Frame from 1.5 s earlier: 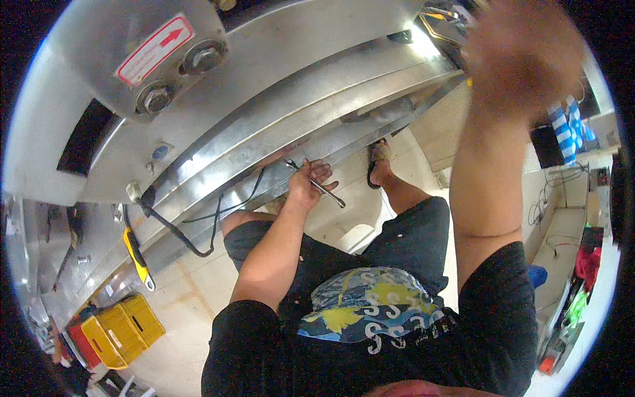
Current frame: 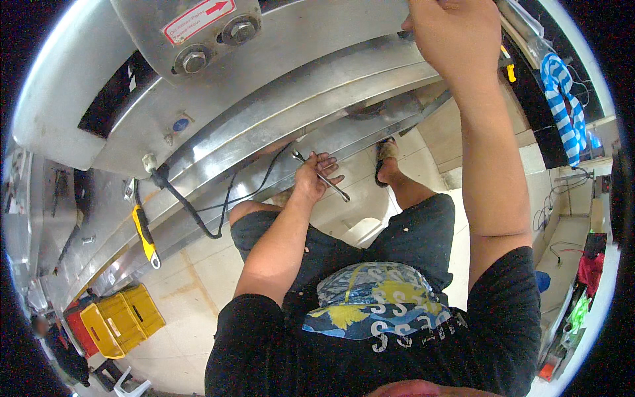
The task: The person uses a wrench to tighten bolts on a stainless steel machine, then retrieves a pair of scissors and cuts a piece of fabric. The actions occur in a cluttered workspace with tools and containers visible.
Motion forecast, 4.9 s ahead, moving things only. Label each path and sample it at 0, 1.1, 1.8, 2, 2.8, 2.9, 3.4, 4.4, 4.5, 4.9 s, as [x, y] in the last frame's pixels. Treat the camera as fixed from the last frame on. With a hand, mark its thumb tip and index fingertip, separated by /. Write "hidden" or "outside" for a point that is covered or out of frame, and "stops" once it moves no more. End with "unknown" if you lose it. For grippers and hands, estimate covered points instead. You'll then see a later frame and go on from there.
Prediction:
left hand: [313, 153]/[328, 155] [314, 151]/[330, 154] [313, 151]/[331, 153] [314, 151]/[331, 154] [325, 151]/[340, 155] [331, 153]/[345, 158] [326, 154]/[340, 159] [331, 153]/[344, 158] stops

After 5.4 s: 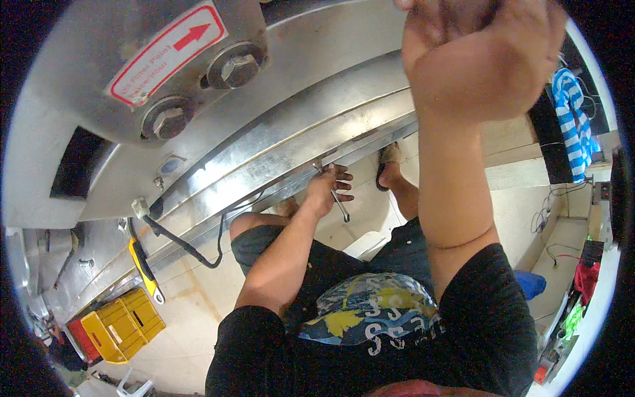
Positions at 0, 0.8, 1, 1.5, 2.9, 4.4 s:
small combination wrench: [332, 191] [331, 189] [337, 188] [342, 183] [334, 200] [363, 221]
large combination wrench: hidden hidden hidden [456, 154] [388, 93] [388, 93]
left hand: [333, 165]/[346, 170] [332, 165]/[345, 171] [336, 162]/[349, 169] [346, 161]/[358, 169] [346, 179]/[352, 184] [396, 229]/[392, 218]

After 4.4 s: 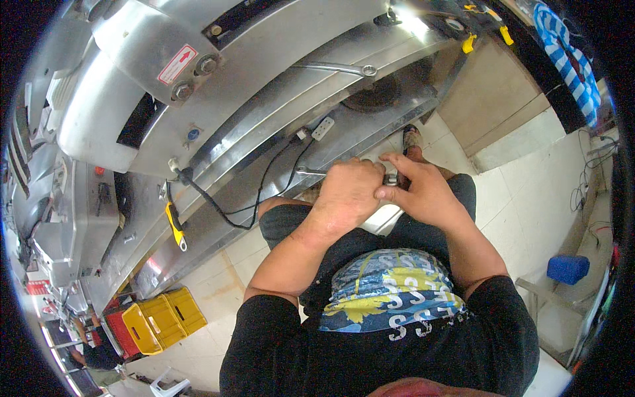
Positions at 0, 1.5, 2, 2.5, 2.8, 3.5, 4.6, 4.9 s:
small combination wrench: [342, 176] hidden hidden hidden hidden outside outside outside
left hand: [378, 183]/[375, 175] [350, 197]/[355, 184] [350, 196]/[356, 185] [351, 196]/[356, 184] [349, 195]/[354, 184] [348, 195]/[353, 183] [341, 192]/[344, 180] [341, 191]/[344, 180]
right hand: [382, 194]/[385, 158] outside outside outside outside outside outside outside

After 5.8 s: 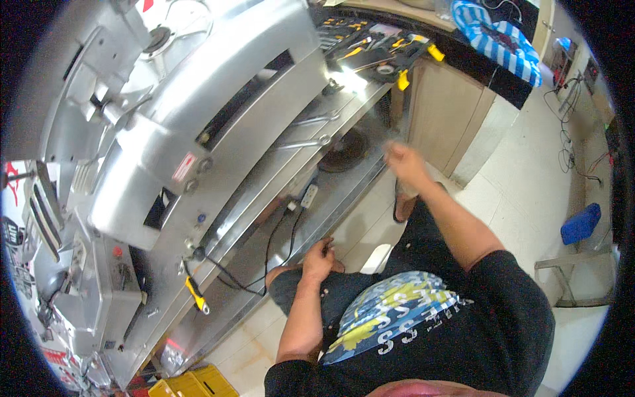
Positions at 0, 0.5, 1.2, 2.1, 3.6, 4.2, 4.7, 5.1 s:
left hand: [333, 250]/[330, 241] [353, 255]/[352, 249] [449, 76]/[445, 72] outside outside outside outside outside
right hand: [385, 160]/[385, 152] [392, 241]/[385, 233] [544, 104]/[541, 100] unknown

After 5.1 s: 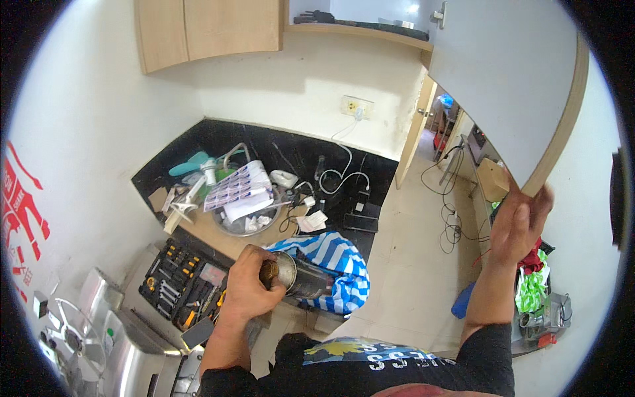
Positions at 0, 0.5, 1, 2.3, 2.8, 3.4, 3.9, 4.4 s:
black spray can: [299, 277] [257, 318] [255, 309] [329, 224] [332, 205] [376, 207] hidden hidden
wooden cabinet door: [508, 79] [382, 27] hidden hidden hidden hidden hidden hidden
red fabric apron: [533, 258] [533, 258] [533, 258] [533, 258] [533, 258] [533, 258] [519, 251] [532, 223]
green striped plastic bag: hidden hidden hidden hidden [540, 254] [540, 254] [539, 266] [540, 209]
left hand: [275, 280]/[270, 260] [244, 324]/[237, 308] [234, 315]/[230, 300] [352, 213]/[341, 207] [340, 207]/[331, 197] [380, 193]/[359, 172] [381, 235]/[381, 229] [423, 213]/[420, 210]
right hand: [524, 206]/[533, 176] [325, 83]/[312, 59] [336, 121]/[337, 99] outside [461, 330]/[463, 329] [527, 270]/[539, 272] [536, 281]/[540, 283] [541, 214]/[544, 211]

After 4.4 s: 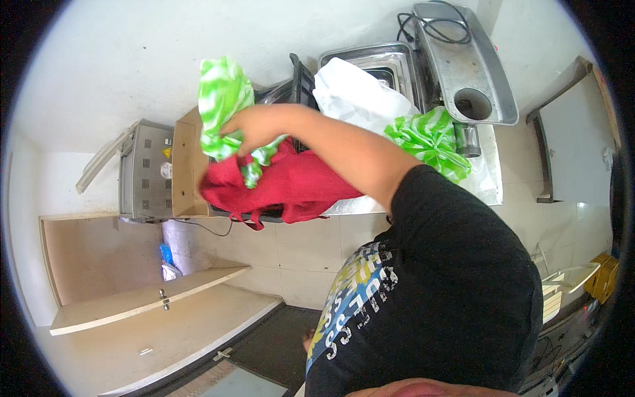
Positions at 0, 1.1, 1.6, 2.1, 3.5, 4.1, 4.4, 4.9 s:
red fabric apron: [283, 184] [295, 175] stops
green striped plastic bag: [227, 107] [262, 114] [262, 114] [262, 114] [262, 114] hidden hidden hidden
stack of steel trays: [382, 71] [382, 71] [379, 108] [358, 93] [367, 96] [355, 96] stops
orange-handled scissors: hidden hidden hidden [407, 83] [435, 171] [265, 217] [181, 263] [173, 255]
left hand: [313, 322]/[307, 319] [318, 312]/[314, 309] [334, 253]/[327, 237] [369, 169]/[350, 138] [402, 176]/[408, 145] [310, 282]/[304, 276] [317, 331]/[317, 331] [213, 289]/[207, 286]
right hand: [249, 143]/[234, 126] [267, 106]/[262, 80] [421, 127]/[426, 125] [375, 124]/[371, 112] [441, 185]/[440, 173] [297, 200]/[286, 179] [203, 255]/[207, 238] [195, 260]/[200, 254]

